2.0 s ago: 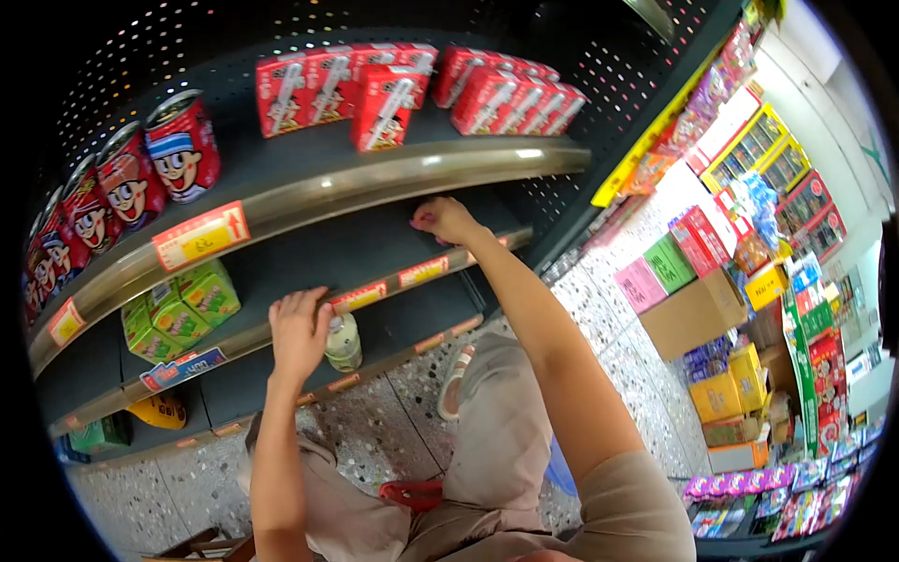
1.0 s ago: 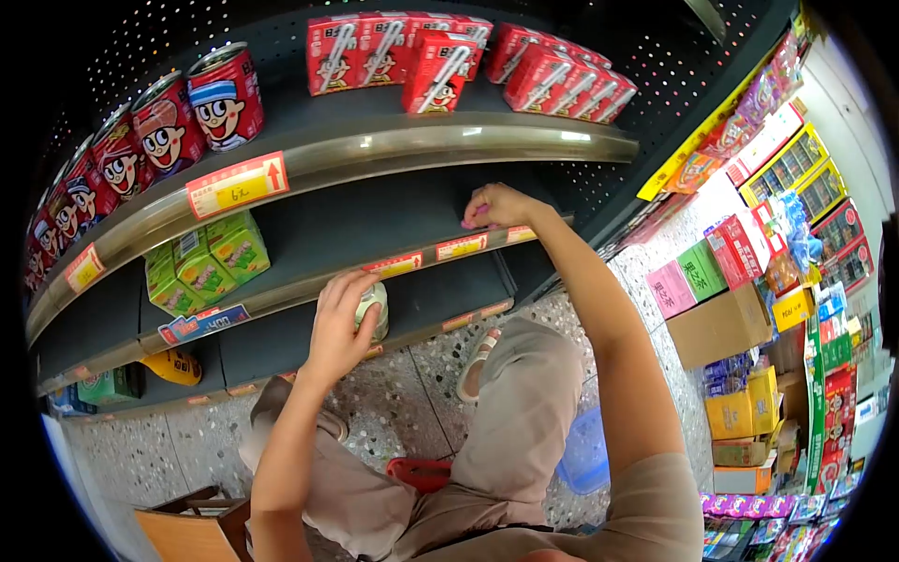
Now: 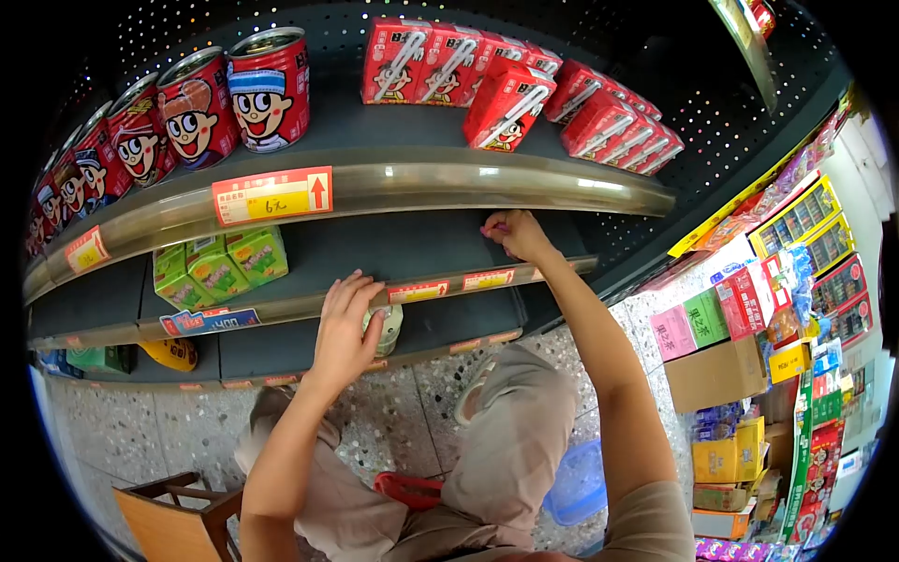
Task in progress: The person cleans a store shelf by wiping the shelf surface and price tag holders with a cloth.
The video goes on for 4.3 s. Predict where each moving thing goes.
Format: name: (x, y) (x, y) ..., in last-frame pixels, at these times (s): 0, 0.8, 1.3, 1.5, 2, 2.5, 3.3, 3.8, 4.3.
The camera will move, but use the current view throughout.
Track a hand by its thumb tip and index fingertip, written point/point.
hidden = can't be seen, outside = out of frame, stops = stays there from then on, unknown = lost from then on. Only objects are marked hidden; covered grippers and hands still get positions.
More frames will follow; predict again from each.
pink cleaning cloth: (490, 229) (504, 255) (489, 246) (484, 233) (486, 243) (499, 253) (480, 235) stops
left hand: (378, 313)/(379, 286) (377, 317)/(379, 290) (377, 318)/(380, 293) (378, 318)/(380, 293) (380, 318)/(382, 299) (380, 319)/(381, 301) (379, 316)/(379, 291) (364, 306)/(362, 277) (330, 302)/(325, 275)
right hand: (488, 232)/(489, 233) (497, 267)/(494, 264) (488, 251)/(486, 248) (485, 234)/(484, 232) (485, 246)/(483, 244) (493, 269)/(490, 266) (478, 239)/(479, 235) stops

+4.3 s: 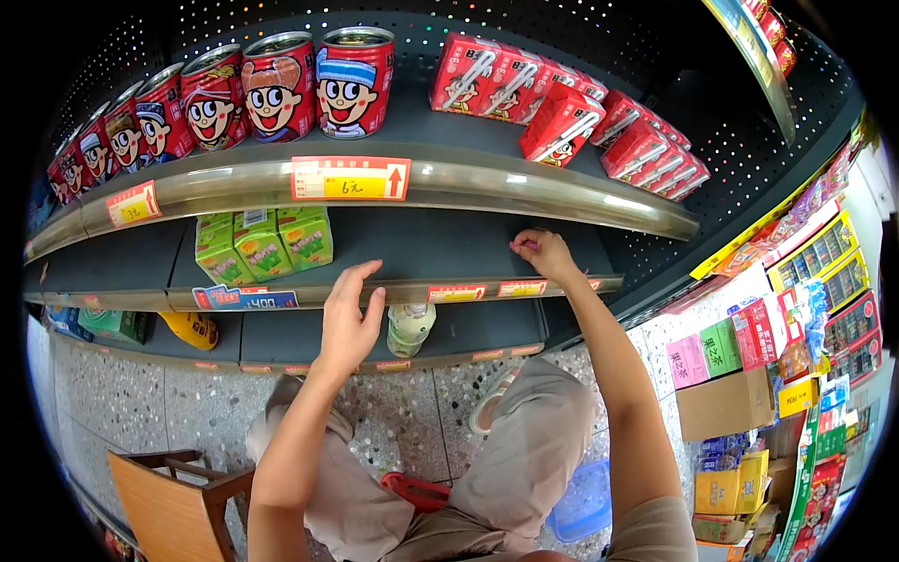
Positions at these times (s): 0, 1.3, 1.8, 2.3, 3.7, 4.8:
left hand: (378, 290)/(376, 264) (417, 281)/(403, 239) (445, 270)/(434, 235) (415, 275)/(403, 243) (375, 290)/(371, 266) (397, 299)/(397, 277)
right hand: (516, 250)/(515, 243) (520, 273)/(519, 270) (514, 253)/(513, 251) (515, 247)/(514, 242) (507, 252)/(510, 251) (514, 277)/(511, 274)

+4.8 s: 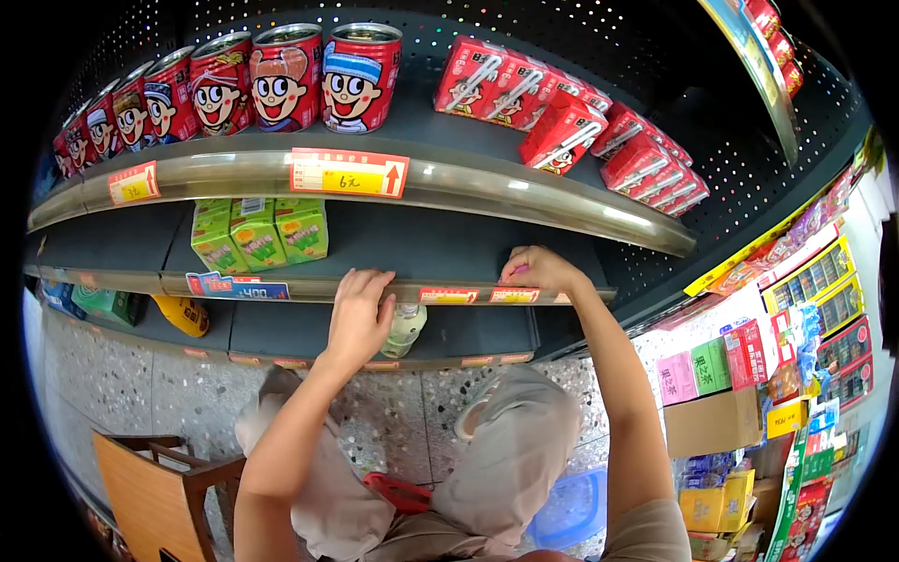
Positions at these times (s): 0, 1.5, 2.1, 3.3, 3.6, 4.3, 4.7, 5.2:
pink cleaning cloth: (518, 270) (512, 269) (498, 258) (554, 264) (553, 261) (549, 255) (537, 257) (535, 293)
left hand: (388, 297)/(390, 276) (387, 307)/(389, 284) (390, 309)/(391, 283) (619, 554)/(637, 559) unknown
right hand: (507, 284)/(504, 281) (500, 282)/(498, 279) (493, 262)/(494, 261) (582, 249)/(569, 234) unknown

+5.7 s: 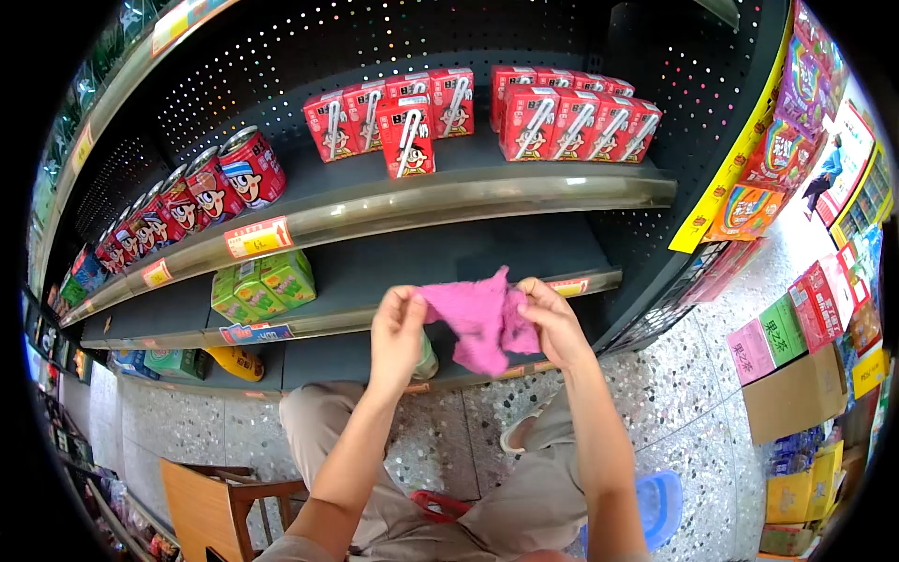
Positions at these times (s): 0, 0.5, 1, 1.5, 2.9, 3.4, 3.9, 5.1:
pink cleaning cloth: (478, 318) (443, 338) (443, 330) (479, 342) (464, 338) (496, 341) (493, 349) (537, 250)
left hand: (422, 298)/(427, 296) (424, 289)/(435, 292) (389, 268)/(399, 267) (448, 343)/(458, 327) (413, 274)/(435, 272) (498, 360)/(493, 326) (490, 339)/(494, 339) (389, 309)/(380, 293)
right hand: (515, 312)/(514, 299) (473, 348)/(465, 319) (479, 327)/(471, 332) (502, 298)/(492, 296) (493, 347)/(481, 337) (511, 316)/(501, 302) (492, 341)/(486, 301) (537, 260)/(535, 240)

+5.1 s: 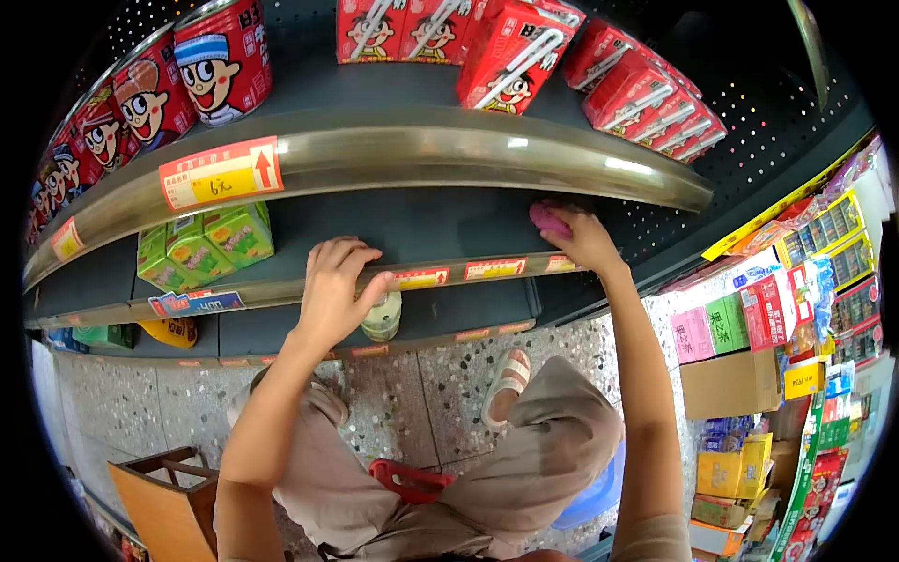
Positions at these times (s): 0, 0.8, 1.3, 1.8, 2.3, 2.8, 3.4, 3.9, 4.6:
pink cleaning cloth: (549, 219) (531, 205) hidden hidden hidden hidden (521, 212) (517, 200) hidden
right hand: (549, 230)/(548, 208) (539, 208)/(532, 192) unknown

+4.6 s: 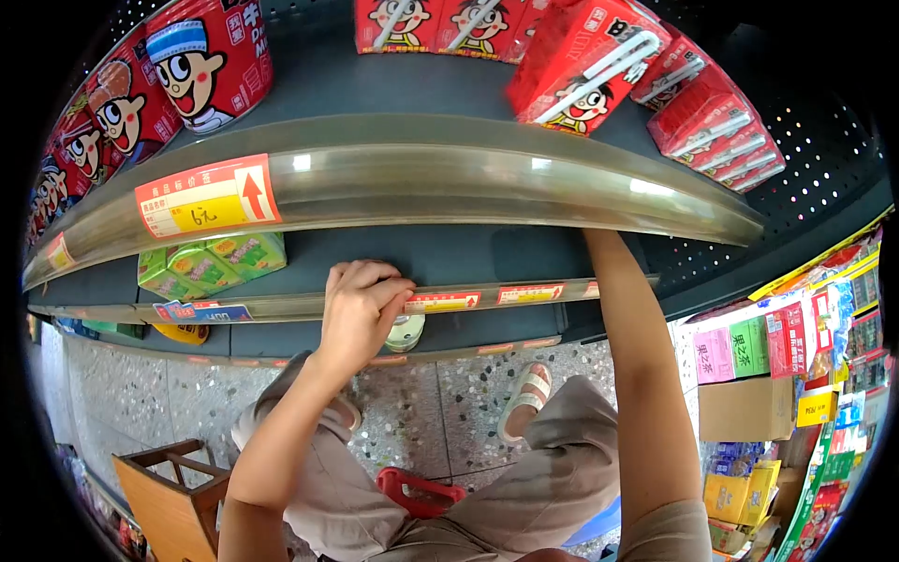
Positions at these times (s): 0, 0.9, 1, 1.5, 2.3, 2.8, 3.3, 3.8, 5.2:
pink cleaning cloth: hidden hidden hidden (547, 202) (550, 240) (554, 233) (604, 221) hidden (616, 259)

